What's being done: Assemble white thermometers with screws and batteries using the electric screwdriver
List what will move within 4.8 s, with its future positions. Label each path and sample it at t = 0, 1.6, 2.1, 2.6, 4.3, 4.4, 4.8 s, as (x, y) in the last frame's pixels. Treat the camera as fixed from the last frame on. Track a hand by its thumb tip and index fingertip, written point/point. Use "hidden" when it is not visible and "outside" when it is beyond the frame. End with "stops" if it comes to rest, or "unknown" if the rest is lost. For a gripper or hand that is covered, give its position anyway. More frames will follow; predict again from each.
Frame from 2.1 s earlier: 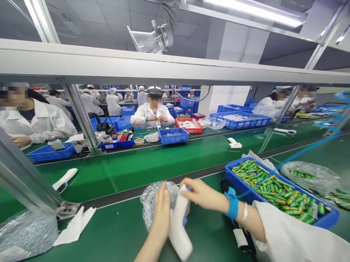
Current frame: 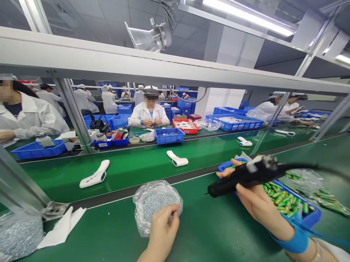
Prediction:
white thermometer: (95, 175) (115, 167) (151, 226) outside outside (193, 260) (179, 235)
black electric screwdriver: (243, 177) hidden hidden (203, 228) (216, 222) (221, 220) (228, 217)
left hand: (173, 209)/(181, 209) (135, 165)/(132, 159) unknown

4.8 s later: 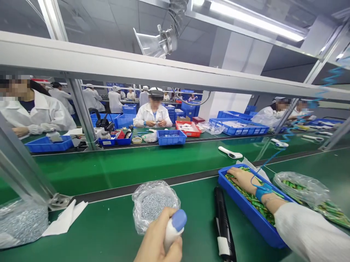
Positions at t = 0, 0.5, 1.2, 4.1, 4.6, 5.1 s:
white thermometer: (172, 231) (173, 240) (173, 256) hidden hidden (203, 153)
pair of green batteries: hidden (221, 169) (176, 244) hidden hidden hidden

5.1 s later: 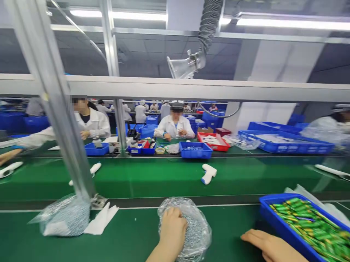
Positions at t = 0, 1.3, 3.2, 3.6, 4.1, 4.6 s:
white thermometer: (92, 171) (92, 171) hidden outside outside outside
black electric screwdriver: hidden (330, 252) outside outside (308, 261) (299, 258)
right hand: (257, 244)/(237, 235) outside/(287, 220) unknown

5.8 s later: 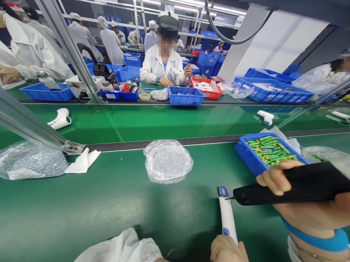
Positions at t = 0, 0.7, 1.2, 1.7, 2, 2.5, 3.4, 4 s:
white thermometer: hidden (194, 200) (187, 189) (186, 175) (186, 176) (186, 185) (187, 205) (188, 206)
black electric screwdriver: (290, 186) (237, 198) stops
pair of green batteries: hidden hidden hidden hidden hidden (236, 170) (199, 173) hidden
right hand: outside/(283, 167) (252, 185)/(228, 179) (290, 170)/(286, 169) (282, 171)/(287, 174) (288, 170)/(288, 174) (247, 170)/(243, 169) (194, 176)/(195, 171) (193, 178)/(179, 176)

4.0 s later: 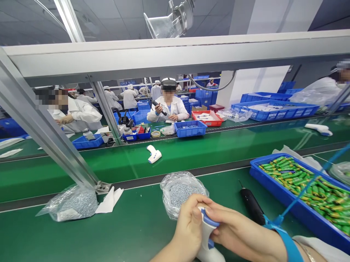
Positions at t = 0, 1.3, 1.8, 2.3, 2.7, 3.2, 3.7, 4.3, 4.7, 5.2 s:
white thermometer: (207, 237) (245, 137) stops
white thermometer: (154, 154) (173, 149) (198, 160) (227, 216) (227, 216) (227, 216) (227, 216) (227, 216) (227, 216) (223, 224)
black electric screwdriver: (253, 207) (253, 207) (253, 207) (253, 207) (253, 207) (275, 200) (254, 202) (316, 216) (303, 224) (271, 179)
right hand: (204, 206)/(195, 208) (177, 157)/(178, 153) (200, 172)/(195, 166) (290, 238)/(249, 218) (282, 246)/(250, 234) (288, 198)/(263, 182) (232, 205)/(232, 201) outside/(309, 183) outside/(307, 190) (255, 185)/(252, 164)

